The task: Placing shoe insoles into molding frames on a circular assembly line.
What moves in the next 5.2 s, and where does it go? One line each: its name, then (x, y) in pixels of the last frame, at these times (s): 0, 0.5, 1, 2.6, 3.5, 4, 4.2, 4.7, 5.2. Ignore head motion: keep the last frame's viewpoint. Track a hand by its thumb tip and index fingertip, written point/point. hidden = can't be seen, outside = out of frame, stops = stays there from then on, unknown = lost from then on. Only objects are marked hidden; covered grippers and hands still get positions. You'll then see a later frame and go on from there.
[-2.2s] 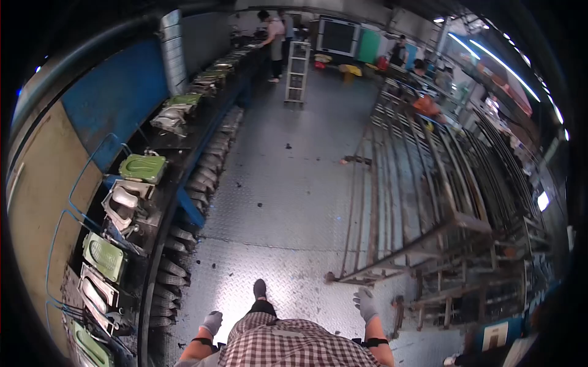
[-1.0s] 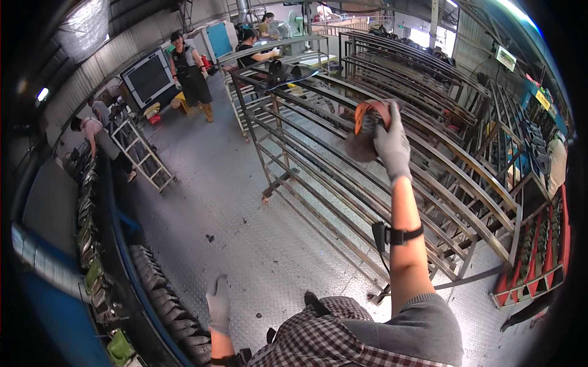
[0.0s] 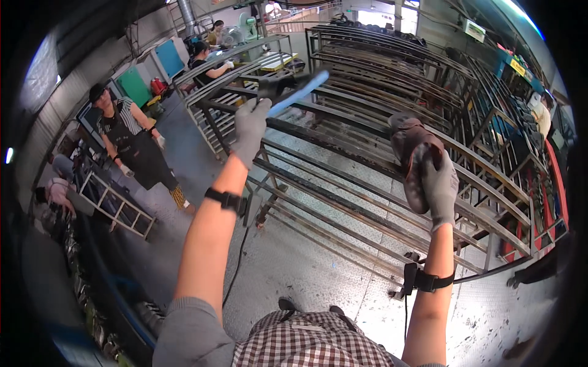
brown sandal upper with blue insole: (415, 161) (402, 144) (228, 229) (83, 212) (72, 226) (68, 225) (67, 221) (68, 217) (70, 237)
black sandal upper with marked blue insole: (290, 91) (173, 210) (148, 320) (71, 276) (59, 254) (60, 250) (61, 246) (57, 233) (60, 234)
left hand: (269, 100)/(270, 104) (166, 230)/(168, 213) (150, 334)/(153, 318) (73, 280)/(75, 278) (62, 254)/(62, 256) (61, 248)/(62, 250) (64, 243)/(62, 245) (58, 231)/(58, 233) (59, 233)/(60, 236)
right hand: (429, 156)/(438, 149) (419, 168)/(429, 151) (227, 260)/(221, 252) (76, 223)/(75, 226) (67, 219)/(68, 220) (65, 214)/(66, 215) (63, 210)/(64, 212) (67, 211)/(68, 213) (70, 226)/(69, 227)

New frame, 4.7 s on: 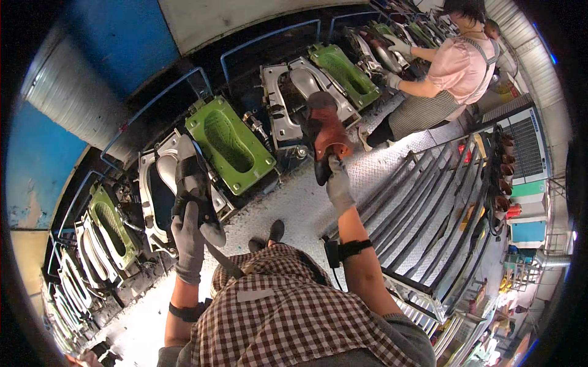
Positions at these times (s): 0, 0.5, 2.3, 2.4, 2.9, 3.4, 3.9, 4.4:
brown sandal upper with blue insole: (326, 136) (265, 140) (407, 44) stops
black sandal upper with marked blue insole: (195, 188) (196, 201) (372, 54) (376, 47) (396, 46) (379, 37) (386, 53) (381, 53)
left hand: (194, 210)/(195, 202) (196, 205)/(193, 195) (377, 70)/(373, 61) (383, 64)/(380, 57) (368, 48)/(364, 51) (384, 58)/(379, 59) (382, 50)/(369, 52) (375, 44)/(360, 42)
right hand: (332, 158)/(330, 152) (290, 153)/(290, 146) (411, 52)/(416, 50) (403, 58)/(398, 52) (406, 54)/(402, 51) (386, 48)/(383, 43) (393, 58)/(391, 52) (385, 56)/(382, 50)

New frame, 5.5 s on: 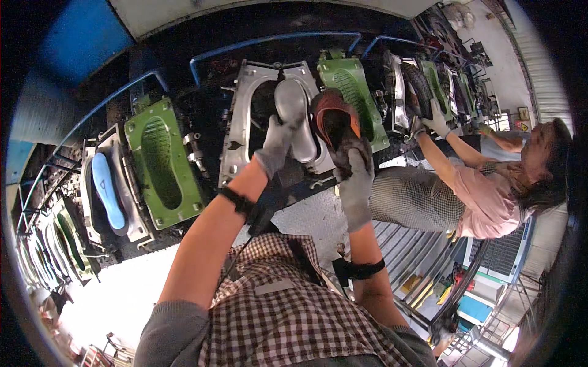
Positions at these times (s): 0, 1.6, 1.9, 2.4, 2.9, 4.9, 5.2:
brown sandal upper with blue insole: (338, 127) (435, 130) (440, 116) (433, 84) (407, 108) hidden hidden
left hand: (296, 117)/(294, 113) (388, 147)/(385, 125) (420, 122)/(409, 115) (401, 90)/(398, 93) (402, 120)/(407, 121) (342, 313)/(330, 318) (311, 324)/(304, 326)
right hand: (350, 152)/(354, 142) (438, 152)/(438, 148) (438, 141)/(443, 135) (444, 101)/(443, 95) (421, 138)/(418, 129) (380, 185)/(371, 181) (273, 290)/(263, 292)

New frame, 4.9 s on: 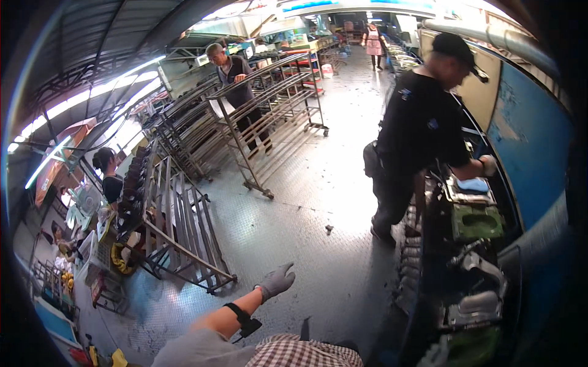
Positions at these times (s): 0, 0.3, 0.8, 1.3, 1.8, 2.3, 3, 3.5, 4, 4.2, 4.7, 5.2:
bunch of black sandal uppers: hidden hidden hidden hidden hidden (266, 60) (266, 60) (266, 60) (262, 63) (260, 66) (273, 55) (334, 61)
left hand: (295, 274)/(292, 263) (295, 246)/(290, 241) (268, 234)/(267, 235) (295, 130)/(295, 132) (328, 93)/(326, 94) (322, 70)/(318, 72) (294, 55)/(289, 56) (280, 53)/(276, 54) (267, 61)/(263, 61) (265, 65)/(262, 64) (275, 56)/(273, 54) (330, 60)/(333, 58)
right hand: (437, 347)/(441, 340) (388, 241)/(389, 234) (315, 150)/(314, 150) (383, 173)/(384, 177) (381, 119)/(380, 121) (364, 92)/(363, 94) (310, 71)/(308, 71) (270, 56)/(265, 55) (265, 60)/(258, 61) (261, 64)/(257, 63) (272, 55)/(269, 54) (328, 61)/(329, 61)

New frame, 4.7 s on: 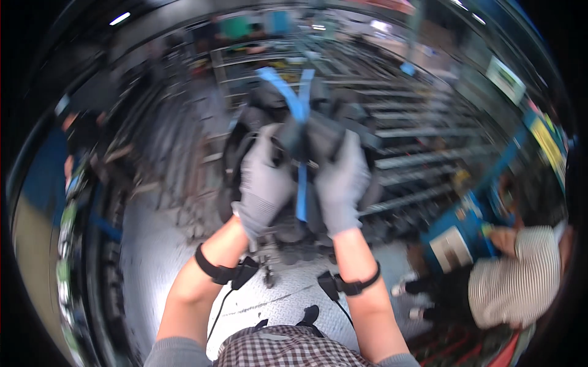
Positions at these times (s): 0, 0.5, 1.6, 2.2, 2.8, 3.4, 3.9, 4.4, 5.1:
bunch of black sandal uppers: (301, 142) (99, 295) (75, 349) hidden hidden hidden hidden hidden hidden
left hand: (288, 161)/(286, 133) (104, 301)/(93, 293) unknown
right hand: (323, 147)/(334, 129) (104, 286)/(101, 276) (71, 337)/(68, 337) unknown

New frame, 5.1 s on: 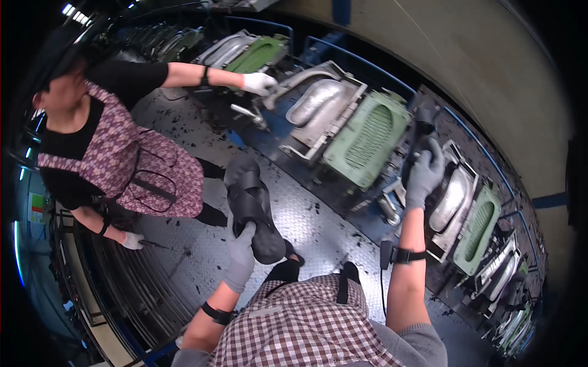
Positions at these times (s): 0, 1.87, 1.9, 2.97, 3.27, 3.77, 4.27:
black sandal upper with blue insole: (252, 209) (245, 49) (246, 49) (223, 73) (229, 69) stops
black sandal upper with blue insole: (422, 136) (326, 99) stops
left hand: (253, 225)/(240, 205) (237, 72)/(243, 79) (236, 72)/(244, 79) (231, 73)/(240, 65) (238, 65)/(245, 69) (235, 66)/(239, 74) (212, 84)/(217, 83)
right hand: (426, 151)/(431, 139) (241, 59)/(248, 54) (244, 58)/(250, 52) (224, 79)/(232, 81) (230, 72)/(239, 62) (228, 75)/(236, 66) (230, 76)/(235, 71)

